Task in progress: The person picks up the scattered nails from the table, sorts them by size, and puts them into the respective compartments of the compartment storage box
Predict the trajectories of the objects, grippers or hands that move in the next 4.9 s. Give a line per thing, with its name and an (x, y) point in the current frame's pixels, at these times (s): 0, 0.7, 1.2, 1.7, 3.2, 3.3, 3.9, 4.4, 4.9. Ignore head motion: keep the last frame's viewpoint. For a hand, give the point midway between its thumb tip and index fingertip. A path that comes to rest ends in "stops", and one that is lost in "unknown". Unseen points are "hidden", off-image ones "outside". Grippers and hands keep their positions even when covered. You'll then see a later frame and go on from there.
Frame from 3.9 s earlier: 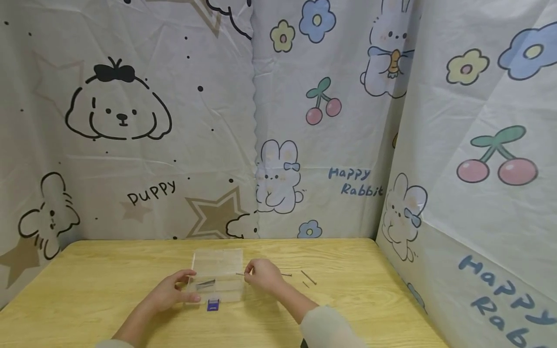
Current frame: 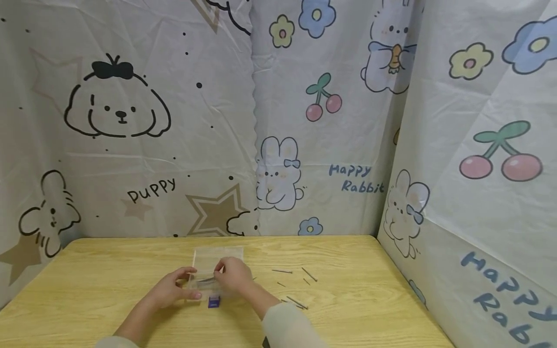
long dark metal nail: (310, 275) (310, 275) (310, 275) hidden (309, 273) (308, 274) (308, 275) (303, 270) (289, 267)
right hand: (218, 271) (241, 269) (268, 272) (292, 274) (314, 275) (314, 275) (314, 274) (309, 269) (297, 267)

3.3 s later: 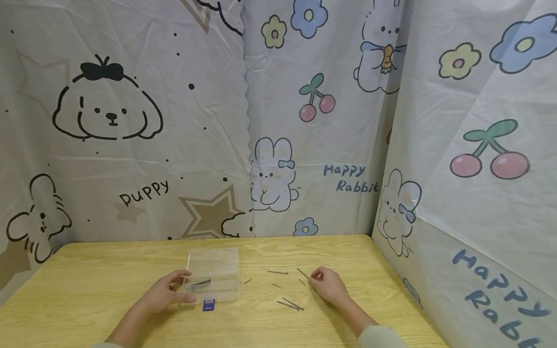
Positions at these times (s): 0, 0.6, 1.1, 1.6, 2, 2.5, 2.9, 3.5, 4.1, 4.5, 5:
long dark metal nail: (304, 275) (303, 276) (298, 270) (284, 268) (275, 269) (261, 269) (245, 273) (226, 279) (221, 280) stops
right hand: (309, 275) (310, 275) (304, 270) (292, 268) (283, 268) (270, 267) (254, 270) (237, 275) (233, 278) stops

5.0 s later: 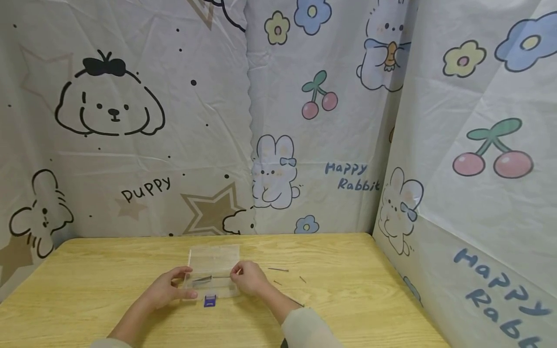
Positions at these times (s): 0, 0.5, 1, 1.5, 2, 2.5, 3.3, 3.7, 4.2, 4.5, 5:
long dark metal nail: (278, 270) (278, 270) (278, 270) (278, 270) (278, 270) (278, 270) (278, 269) (279, 270) (275, 268) (271, 267) (261, 268)
right hand: (233, 274) (233, 273) (231, 273) (246, 266) (268, 263) (284, 263) (285, 267) (286, 269) (283, 266) (279, 266) (270, 267)

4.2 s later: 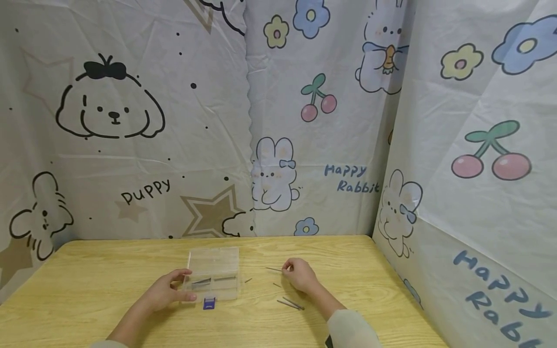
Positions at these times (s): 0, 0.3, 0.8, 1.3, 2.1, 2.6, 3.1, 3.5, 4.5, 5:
long dark metal nail: (274, 270) (271, 269) (260, 270) (253, 270) (244, 273) (237, 274) (230, 276) (226, 278) stops
right hand: (283, 268) (279, 268) (270, 269) (263, 269) (254, 270) (249, 272) (241, 274) (237, 275) stops

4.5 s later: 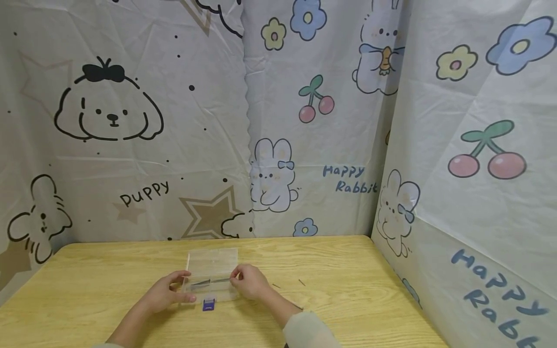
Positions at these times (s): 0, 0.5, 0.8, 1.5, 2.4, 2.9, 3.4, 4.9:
right hand: (232, 277) (232, 277) (232, 274) (254, 271) (281, 284) (294, 299) (301, 305) (299, 295)

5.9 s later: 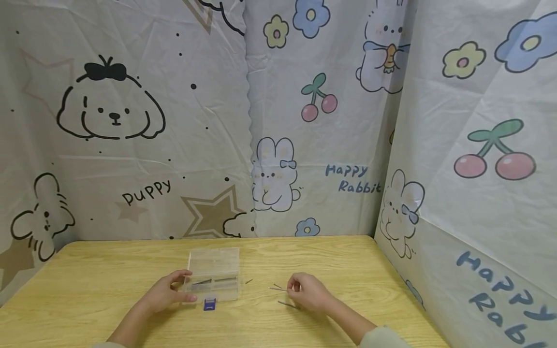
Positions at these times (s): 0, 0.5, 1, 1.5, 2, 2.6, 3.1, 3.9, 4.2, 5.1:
long dark metal nail: (279, 289) (271, 287) (264, 286) (256, 284) (250, 281) (239, 280) (232, 279) (225, 279) stops
right hand: (288, 288) (280, 286) (273, 284) (265, 282) (260, 280) (251, 278) (244, 277) (236, 278) stops

